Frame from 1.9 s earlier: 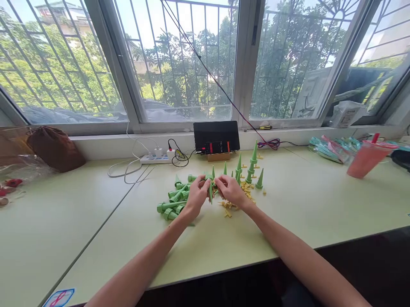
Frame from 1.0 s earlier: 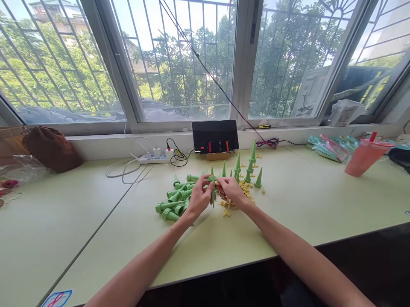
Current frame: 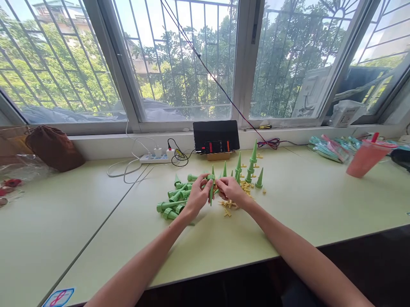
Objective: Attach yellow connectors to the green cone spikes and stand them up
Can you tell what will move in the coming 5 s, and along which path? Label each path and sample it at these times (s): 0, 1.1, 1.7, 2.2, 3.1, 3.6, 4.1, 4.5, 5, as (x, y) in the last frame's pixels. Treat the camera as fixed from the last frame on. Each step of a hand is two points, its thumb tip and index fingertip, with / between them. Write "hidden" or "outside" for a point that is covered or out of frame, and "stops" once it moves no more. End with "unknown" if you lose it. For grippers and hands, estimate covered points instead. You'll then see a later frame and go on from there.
green cone spike: (211, 192) (209, 189) (210, 199) (209, 201) (209, 201) (209, 202) (209, 202) (209, 201) (208, 195)
small yellow connector: hidden hidden (216, 198) (215, 185) (211, 184) hidden hidden hidden hidden
left hand: (216, 180)/(213, 177) (212, 190)/(211, 189) (213, 187)/(214, 187) (216, 182)/(216, 186) (211, 181)/(211, 180) (213, 178)/(211, 182) (213, 178)/(211, 186) (213, 189)/(213, 189) (212, 197)/(216, 193)
right hand: (214, 180)/(222, 188) (218, 193)/(221, 197) (220, 200)/(222, 202) (214, 184)/(215, 188) (212, 184)/(213, 185) (215, 179)/(216, 185) (215, 180)/(214, 184) (218, 176)/(217, 180) (218, 177)/(217, 181)

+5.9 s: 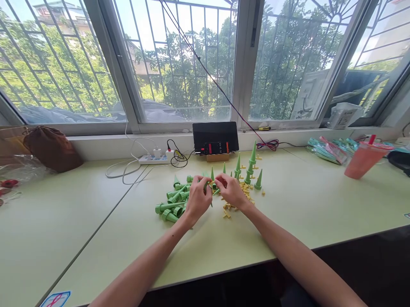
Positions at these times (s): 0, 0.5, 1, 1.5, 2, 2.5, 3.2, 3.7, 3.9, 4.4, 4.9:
left hand: (209, 185)/(214, 182) (211, 189)/(215, 183) (209, 190)/(215, 182) (209, 189)/(213, 182) (211, 189)/(215, 183) (211, 189)/(215, 183) (210, 190)/(215, 183) (210, 190)/(214, 183) (210, 190)/(215, 184) (211, 190)/(215, 184) (205, 183)/(205, 179)
right hand: (216, 180)/(215, 184) (214, 182)/(215, 186) (215, 182)/(217, 189) (214, 184)/(213, 186) (214, 181)/(218, 191) (213, 182)/(217, 190) (213, 183)/(218, 192) (213, 184)/(217, 191) (214, 185)/(217, 191) (215, 181)/(221, 192) (211, 189)/(210, 185)

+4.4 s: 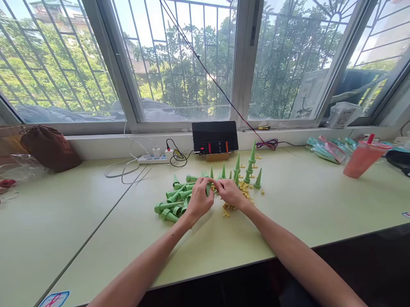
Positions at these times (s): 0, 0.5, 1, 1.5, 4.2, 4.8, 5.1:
green cone spike: (208, 189) (209, 184) (220, 176) (240, 146) (239, 151) stops
small yellow connector: (213, 185) (208, 179) hidden hidden (244, 156) stops
left hand: (211, 189)/(215, 184) (205, 183)/(205, 178) (210, 183)/(213, 183) (215, 185)/(215, 188) (207, 272)/(210, 267) (208, 194)/(210, 193) (209, 194)/(213, 185)
right hand: (214, 181)/(220, 192) (211, 189)/(209, 185) (215, 178)/(215, 182) (241, 137)/(243, 144) (208, 191)/(212, 198) (214, 184)/(214, 190) (213, 187)/(211, 189)

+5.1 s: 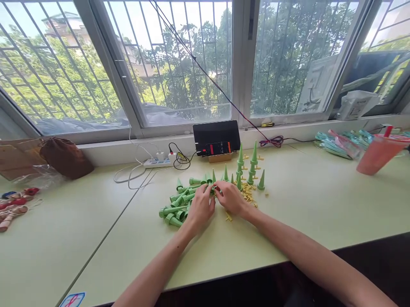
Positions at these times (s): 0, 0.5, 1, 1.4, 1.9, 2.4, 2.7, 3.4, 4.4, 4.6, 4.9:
green cone spike: hidden hidden (215, 206) (213, 200) (214, 189) (215, 190) (214, 190) (213, 187) (210, 185) stops
left hand: (213, 196)/(217, 187) (214, 200)/(218, 198) (217, 208)/(219, 207) (217, 201)/(219, 198) (220, 195)/(211, 185) (224, 196)/(221, 195) (221, 195)/(217, 195) (223, 195)/(220, 198) (219, 192)/(214, 195) stops
right hand: (216, 189)/(214, 191) (218, 191)/(214, 191) (218, 190)/(217, 194) (214, 186)/(211, 188) (216, 182)/(215, 179) (217, 183)/(214, 182) (218, 182)/(216, 180) (224, 194)/(228, 198) (226, 210)/(224, 208) (227, 205)/(224, 206) (228, 202)/(224, 202)

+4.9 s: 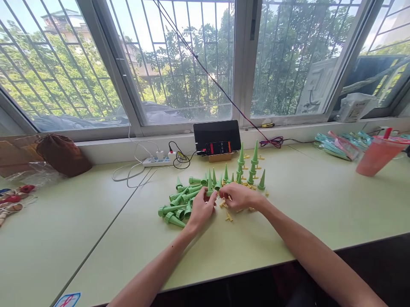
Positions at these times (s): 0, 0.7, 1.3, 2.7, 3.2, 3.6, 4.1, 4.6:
small yellow connector: hidden (218, 201) (218, 182) (217, 186) stops
right hand: (228, 201)/(224, 202) (221, 203)/(223, 203) (218, 184)/(220, 185) (218, 185)/(219, 188) (217, 186)/(219, 189) (217, 187)/(220, 191) (217, 186)/(222, 193) (216, 185)/(219, 193)

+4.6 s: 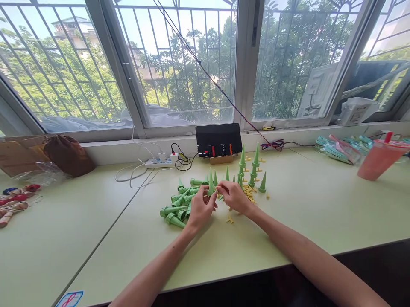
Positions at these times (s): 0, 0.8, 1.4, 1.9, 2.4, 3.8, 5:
left hand: (218, 192)/(213, 190) (219, 193)/(214, 191) (212, 188)/(213, 191) (211, 188)/(211, 191) (218, 192)/(214, 190) (217, 192)/(213, 190) (211, 186)/(212, 191)
right hand: (218, 187)/(220, 194) (218, 186)/(224, 196) (216, 189)/(219, 195) (216, 193)/(219, 195) (220, 188)/(226, 196) (218, 190)/(221, 198) (216, 189)/(213, 188)

